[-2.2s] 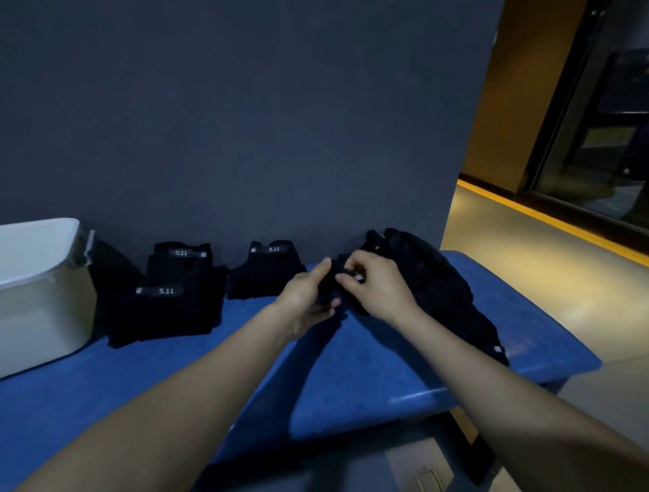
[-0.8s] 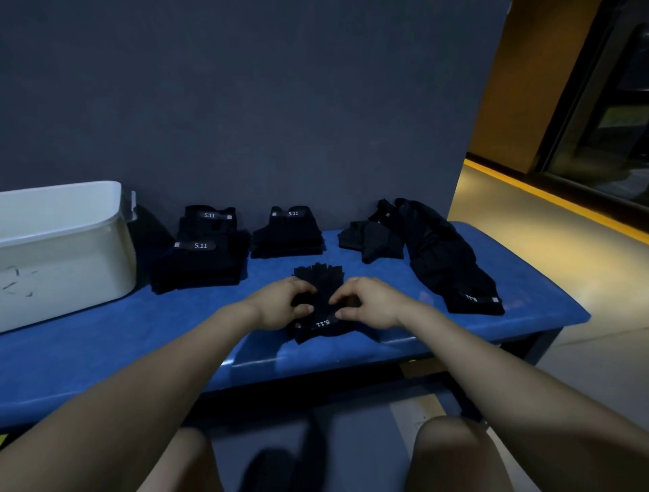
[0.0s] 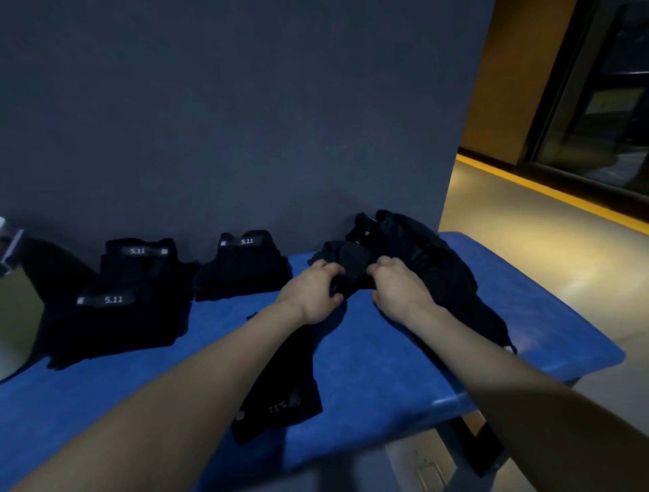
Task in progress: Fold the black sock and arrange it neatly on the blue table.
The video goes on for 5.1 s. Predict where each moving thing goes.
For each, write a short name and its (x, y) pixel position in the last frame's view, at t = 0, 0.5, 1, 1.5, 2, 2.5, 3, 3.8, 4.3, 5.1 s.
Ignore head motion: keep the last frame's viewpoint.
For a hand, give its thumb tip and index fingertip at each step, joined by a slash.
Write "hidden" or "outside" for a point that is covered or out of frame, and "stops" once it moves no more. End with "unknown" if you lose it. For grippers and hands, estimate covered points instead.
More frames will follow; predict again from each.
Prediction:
black fingerless 5.11 glove: (347, 262) (338, 271) (330, 281) (309, 298) (363, 240) (352, 288) (345, 281) (345, 281) (345, 281) hidden
black fingerless 5.11 glove: (479, 320) (479, 320) (479, 320) (479, 320) (479, 320) (479, 320) (461, 330) (388, 331) (289, 337) (352, 310)
left hand: (342, 293)/(343, 265) (332, 290)/(325, 254) (308, 256)/(311, 266) (269, 275)/(274, 254) (306, 269)/(304, 252) (337, 285)/(334, 270) (436, 330)/(430, 304) (384, 293)/(387, 296) (277, 328)/(286, 304) (312, 306)/(317, 275)
right hand: (383, 283)/(371, 271) (360, 262)/(359, 263) (358, 238)/(349, 247) (339, 268)/(335, 271) (393, 219)/(396, 212) (359, 285)/(358, 274) (477, 319)/(491, 312) (394, 315)/(383, 287) (333, 309)/(332, 310) (375, 294)/(374, 291)

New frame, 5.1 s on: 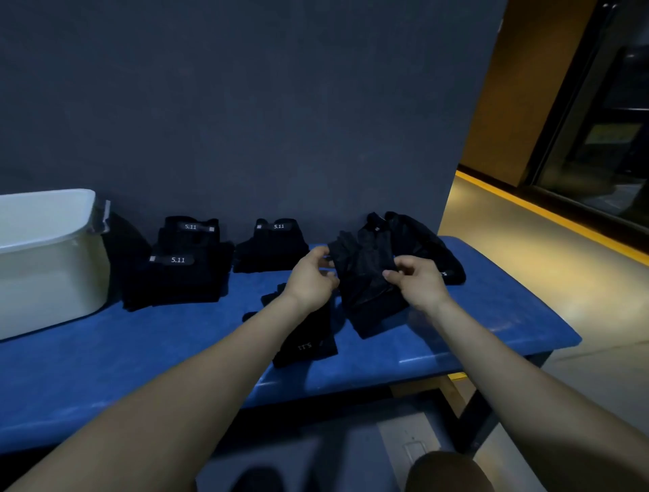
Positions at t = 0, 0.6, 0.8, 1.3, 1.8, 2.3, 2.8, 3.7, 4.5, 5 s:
black fingerless 5.11 glove: (365, 282) (381, 310) stops
black fingerless 5.11 glove: hidden (416, 241) (416, 241) (410, 236) (436, 201) (384, 230) (302, 270) (411, 246) (424, 295) (424, 295)
black fingerless 5.11 glove: hidden hidden hidden hidden hidden hidden hidden hidden (402, 254) (393, 234)
left hand: (334, 275)/(339, 253) (343, 279)/(344, 257) (373, 262)/(374, 242) (394, 247)/(396, 227) (413, 213)/(395, 184) (372, 211)/(372, 226) (285, 245)/(301, 252) (333, 262)/(334, 253) (379, 260)/(379, 242) (378, 245)/(378, 235)
right hand: (383, 271)/(382, 270) (410, 275)/(418, 283) (433, 253)/(438, 248) (428, 234)/(425, 226) (459, 188)/(445, 188) (411, 185)/(398, 193) (323, 248)/(323, 260) (421, 229)/(418, 227) (421, 244)/(421, 259) (412, 230)/(423, 234)

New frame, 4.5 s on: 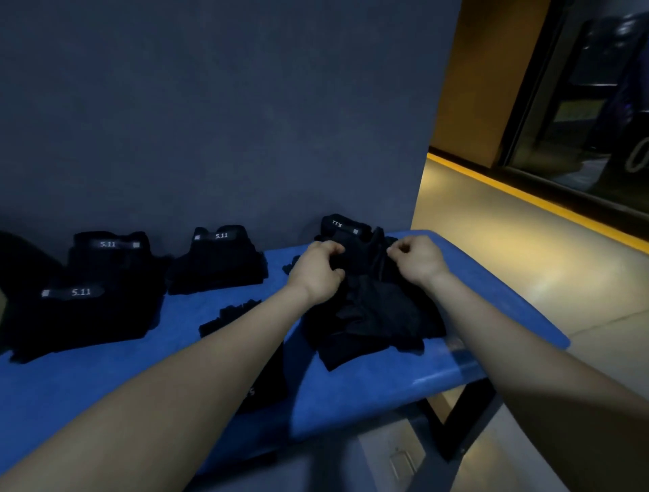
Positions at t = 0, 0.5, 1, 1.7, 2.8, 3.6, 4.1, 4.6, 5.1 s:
black fingerless 5.11 glove: (264, 375) (264, 375) (264, 375) (264, 375) (250, 354) (236, 352) (198, 267) (213, 345) (241, 379)
black fingerless 5.11 glove: (369, 259) (357, 236) (286, 236) (249, 283) (317, 294) (314, 297) (330, 270) (324, 280) (323, 282)
left hand: (341, 269)/(341, 246) (339, 251)/(339, 238) (283, 205)/(301, 223) (231, 282)/(221, 280) (227, 366)/(233, 340) (240, 372)/(237, 361) (187, 268)/(186, 242) (186, 343)/(164, 298) (217, 375)/(235, 354)
right hand: (389, 246)/(390, 263) (378, 230)/(390, 235) (274, 244)/(274, 238) (249, 294)/(254, 276) (340, 288)/(339, 280) (342, 295)/(340, 267) (360, 273)/(355, 245) (350, 286)/(346, 253) (351, 289)/(348, 254)

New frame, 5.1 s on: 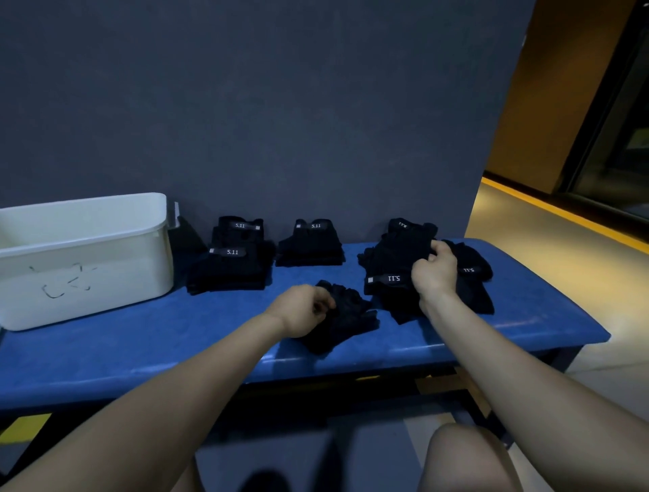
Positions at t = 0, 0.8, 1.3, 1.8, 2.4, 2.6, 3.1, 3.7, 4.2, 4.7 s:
black fingerless 5.11 glove: (340, 317) (333, 315) (325, 311) (325, 311) (325, 311) (325, 311) (325, 311) (325, 311) (325, 311) (323, 332)
black fingerless 5.11 glove: (475, 298) (475, 298) (475, 298) (428, 282) (417, 233) (374, 251) (324, 244) (310, 271) (318, 295) (321, 304)
black fingerless 5.11 glove: (398, 261) (409, 251) (443, 233) (439, 251) stops
left hand: (324, 312)/(333, 303) (354, 275)/(349, 264) (403, 272)/(398, 259) (406, 289)/(400, 271) (403, 244)/(405, 241) (364, 235)/(367, 235) (311, 242)/(310, 244) (304, 258)/(304, 253) (308, 299)/(296, 294) (312, 305)/(316, 291)
right hand: (421, 263)/(420, 240) (438, 254)/(433, 233) (464, 232)/(461, 228) (441, 285)/(444, 275) (422, 232)/(429, 235) (384, 231)/(395, 231) (344, 239)/(338, 227) (340, 271)/(347, 258) (348, 297)/(358, 284) (325, 308)/(327, 293)

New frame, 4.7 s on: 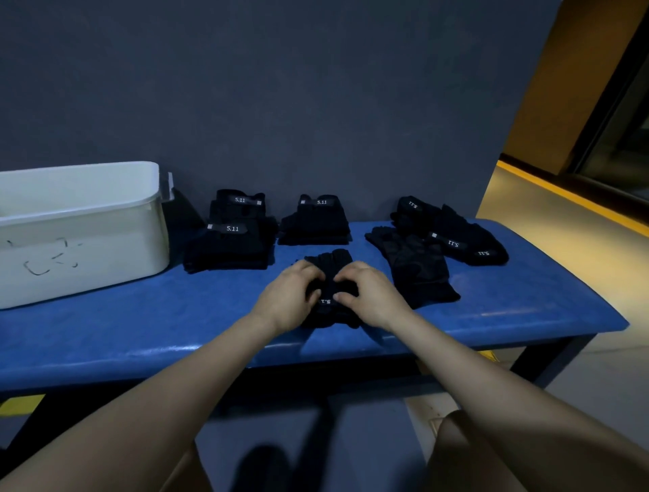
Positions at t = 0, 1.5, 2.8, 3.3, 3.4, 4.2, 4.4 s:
black fingerless 5.11 glove: (331, 317) (328, 318) (321, 300) (323, 305) (323, 305) (320, 303) (318, 302)
black fingerless 5.11 glove: (331, 287) (326, 285) (320, 289) (320, 294) stops
left hand: (319, 287)/(323, 272) (321, 305)/(322, 291) (298, 285)/(280, 282) (301, 308)/(317, 279) (302, 309)/(318, 281) (292, 312)/(316, 288) (285, 307)/(314, 285)
right hand: (333, 291)/(334, 275) (333, 301)/(330, 289) (342, 287)/(357, 274) (342, 300)/(325, 279) (344, 305)/(326, 282) (342, 314)/(325, 287) (337, 315)/(321, 285)

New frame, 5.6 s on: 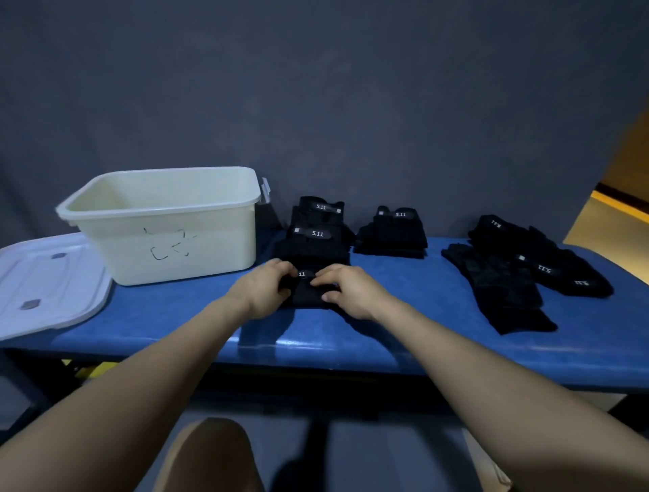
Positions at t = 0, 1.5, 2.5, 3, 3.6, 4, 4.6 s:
black fingerless 5.11 glove: (307, 291) (289, 294) stops
black fingerless 5.11 glove: hidden hidden (496, 267) (491, 264) (498, 274) (506, 285) (506, 285)
black fingerless 5.11 glove: (502, 289) (507, 298) (443, 315) (448, 326) stops
black fingerless 5.11 glove: (307, 283) (292, 285) stops
left hand: (285, 289)/(296, 271) (481, 288)/(478, 277) (430, 316)/(431, 292) (467, 272)/(467, 258) (482, 268)/(486, 257) (509, 262)/(510, 252) (529, 246)/(514, 251)
right hand: (324, 293)/(311, 279) (516, 303)/(536, 291) (445, 320)/(448, 298) (502, 280)/(503, 265) (522, 276)/(509, 271) (571, 270)/(560, 272) (573, 260)/(564, 256)

